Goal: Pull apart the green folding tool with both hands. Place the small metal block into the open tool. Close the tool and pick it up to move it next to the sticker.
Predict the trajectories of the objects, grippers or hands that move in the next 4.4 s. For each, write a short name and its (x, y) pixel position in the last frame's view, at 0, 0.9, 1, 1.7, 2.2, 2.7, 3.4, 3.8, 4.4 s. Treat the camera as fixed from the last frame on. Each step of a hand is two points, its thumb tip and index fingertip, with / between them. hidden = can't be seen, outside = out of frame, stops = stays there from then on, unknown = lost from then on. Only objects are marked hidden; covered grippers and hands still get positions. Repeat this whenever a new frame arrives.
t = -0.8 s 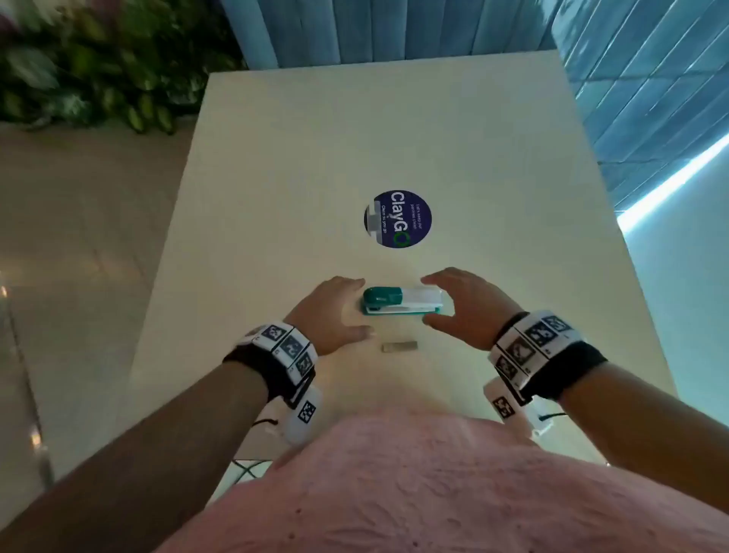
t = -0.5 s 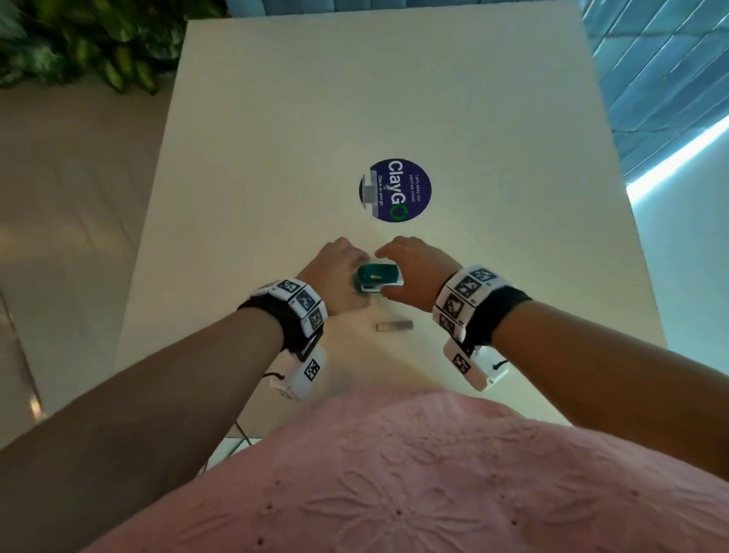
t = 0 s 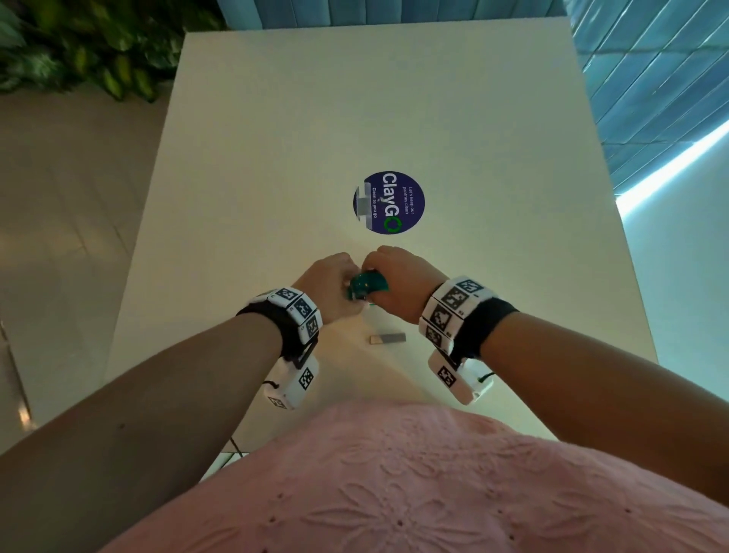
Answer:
green and white stapler: (374, 284) (419, 287) stops
small metal strip of staples: (387, 337) (387, 337) (387, 337) (387, 337) (388, 327) (370, 285) stops
left hand: (363, 304)/(353, 294) (354, 305)/(354, 283) (354, 305)/(354, 283) (387, 321)/(386, 305) (385, 327)/(387, 325) (369, 290)/(369, 287) (368, 292)/(366, 289) (365, 298)/(365, 286) (361, 295)/(365, 293)
right hand: (370, 290)/(367, 277) (470, 297)/(472, 279) stops

